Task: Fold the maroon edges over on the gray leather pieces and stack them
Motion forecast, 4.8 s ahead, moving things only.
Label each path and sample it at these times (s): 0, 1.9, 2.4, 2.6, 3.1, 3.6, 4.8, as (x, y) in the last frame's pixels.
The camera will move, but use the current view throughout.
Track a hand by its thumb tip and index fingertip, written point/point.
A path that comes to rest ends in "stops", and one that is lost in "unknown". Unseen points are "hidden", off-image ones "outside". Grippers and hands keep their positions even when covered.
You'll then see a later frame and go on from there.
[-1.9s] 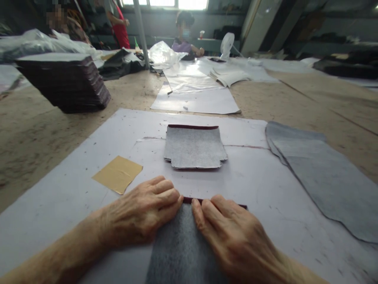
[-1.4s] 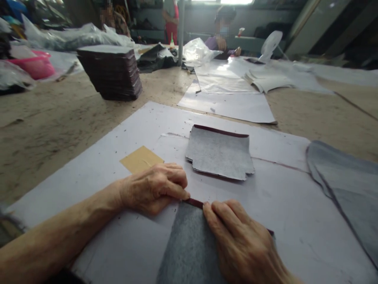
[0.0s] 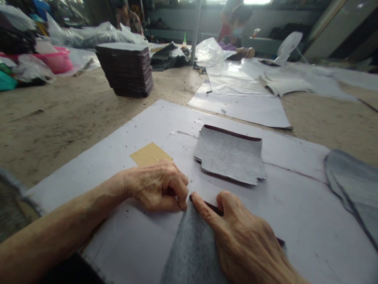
gray leather piece with maroon edge: (210, 259) hidden hidden hidden (228, 214) (236, 159) (232, 159)

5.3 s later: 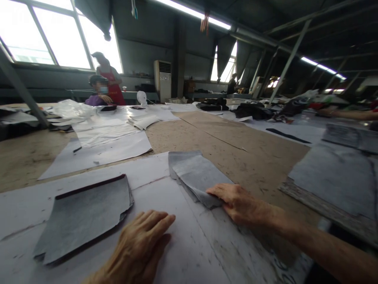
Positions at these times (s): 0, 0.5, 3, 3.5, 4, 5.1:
gray leather piece with maroon edge: (208, 180) (204, 176) outside outside outside outside
left hand: (166, 235)/(178, 219) (197, 213)/(205, 201) (118, 264)/(126, 248) (112, 267)/(129, 254) (117, 274)/(131, 258) (118, 281)/(134, 257)
right hand: (224, 203)/(205, 198) (216, 194)/(217, 203) unknown

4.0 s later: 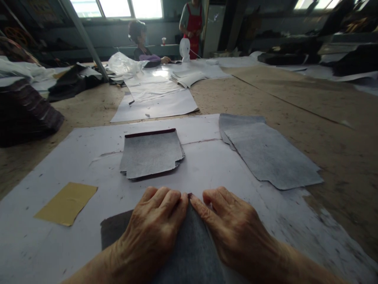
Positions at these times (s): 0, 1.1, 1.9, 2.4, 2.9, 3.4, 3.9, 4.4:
gray leather piece with maroon edge: (177, 251) (175, 251) (174, 251) (168, 256) (160, 267) (148, 270) (139, 269) (134, 272)
left hand: (183, 208)/(191, 200) (185, 213)/(193, 200) (153, 217)/(171, 204) (158, 214)/(172, 205) (161, 217)/(172, 210) (129, 216)/(148, 212) (131, 223)/(146, 224) (112, 224)/(129, 221)
right hand: (210, 214)/(192, 200) (213, 209)/(200, 208) (210, 213)/(192, 201) (208, 211)/(186, 202) (188, 210)/(173, 207) (184, 213)/(168, 201) (154, 220)/(147, 215) (152, 222)/(148, 216)

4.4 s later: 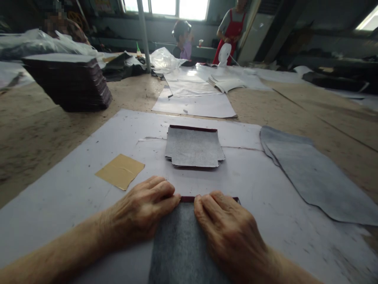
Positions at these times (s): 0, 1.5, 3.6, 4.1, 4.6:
gray leather piece with maroon edge: (190, 248) (189, 241) hidden (169, 212) (197, 197)
left hand: (168, 201)/(183, 203) (154, 232)/(167, 221) unknown
right hand: (206, 211)/(193, 204) (188, 205)/(168, 197) unknown

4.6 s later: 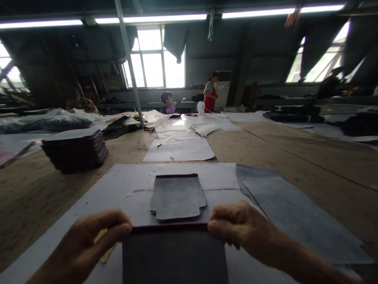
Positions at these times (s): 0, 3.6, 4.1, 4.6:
gray leather piece with maroon edge: (175, 257) (179, 196) stops
gray leather piece with maroon edge: (295, 213) hidden hidden outside

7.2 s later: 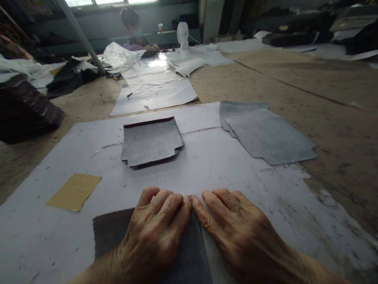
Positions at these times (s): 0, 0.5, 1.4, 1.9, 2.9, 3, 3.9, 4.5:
gray leather piece with maroon edge: (155, 251) (159, 256) (155, 255) (156, 253) (156, 255) (156, 255) (140, 256) (131, 255)
left hand: (184, 211)/(193, 201) (150, 224)/(169, 206) (152, 214)/(170, 204) (153, 215)/(170, 205) (156, 214)/(168, 205) (152, 213)/(168, 205) (131, 217)/(148, 205) (105, 211)/(125, 204)
right hand: (216, 218)/(194, 204) (215, 219)/(188, 203) (209, 208)/(189, 207) (194, 204)/(192, 197) (188, 223)/(174, 210) (189, 223)/(174, 209) (174, 220)/(163, 207) (159, 221)/(142, 209)

